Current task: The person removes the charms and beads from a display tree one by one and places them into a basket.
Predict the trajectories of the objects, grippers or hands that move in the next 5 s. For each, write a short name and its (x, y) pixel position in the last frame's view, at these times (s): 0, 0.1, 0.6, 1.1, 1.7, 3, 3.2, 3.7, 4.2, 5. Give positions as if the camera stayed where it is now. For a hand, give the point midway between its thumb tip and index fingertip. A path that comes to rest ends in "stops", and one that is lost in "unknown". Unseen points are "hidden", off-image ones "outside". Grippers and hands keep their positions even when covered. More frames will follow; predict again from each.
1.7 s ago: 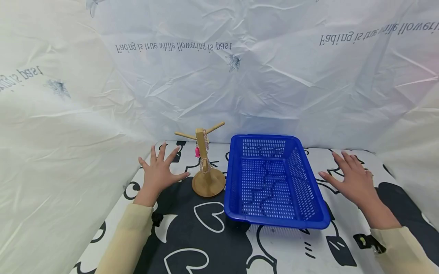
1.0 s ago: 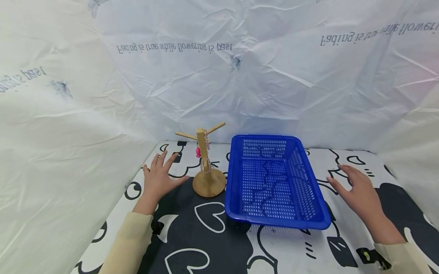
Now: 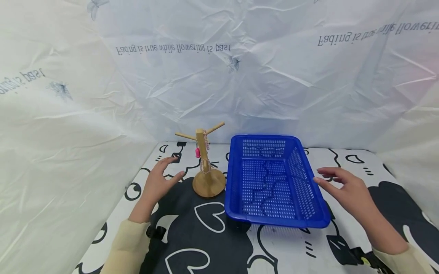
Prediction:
left hand: (179, 167) (179, 165) (179, 156) (179, 150) (179, 140) (185, 135) (185, 135) stops
right hand: (321, 176) (316, 176) (296, 172) (279, 162) (254, 156) (215, 158) (213, 159) (210, 159) stops

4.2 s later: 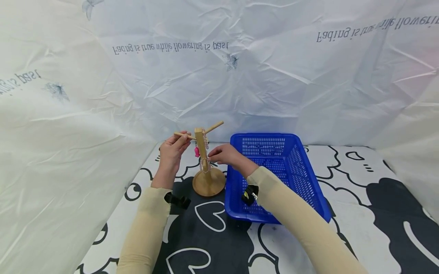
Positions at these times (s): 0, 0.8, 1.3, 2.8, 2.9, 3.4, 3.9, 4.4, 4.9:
pale pink bead bracelet: (205, 164) (205, 165) (205, 165) (204, 167) (204, 167) (204, 169) (204, 170) stops

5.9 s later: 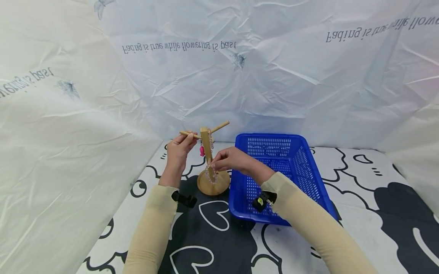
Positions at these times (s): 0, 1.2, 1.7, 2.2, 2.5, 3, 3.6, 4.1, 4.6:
pale pink bead bracelet: (211, 174) (223, 173) (237, 170) (245, 170) (249, 169) (251, 169) (252, 174) stops
right hand: (212, 167) (225, 164) (239, 163) (249, 163) (252, 163) (255, 163) (255, 167) stops

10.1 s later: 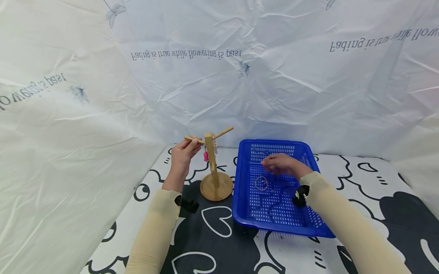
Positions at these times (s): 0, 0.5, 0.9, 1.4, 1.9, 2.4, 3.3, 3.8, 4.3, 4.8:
right hand: (264, 164) (262, 153) (256, 145) (243, 132) (236, 125) (231, 124) (232, 128) (234, 130) (235, 133) (231, 141)

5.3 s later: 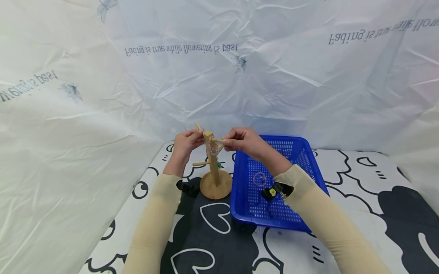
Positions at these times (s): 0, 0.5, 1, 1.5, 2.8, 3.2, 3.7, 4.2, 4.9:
left hand: (203, 131) (206, 129) (209, 129) (210, 129) (190, 131) (187, 142) (190, 150) (195, 154) (197, 157)
right hand: (225, 143) (219, 146) (212, 148) stops

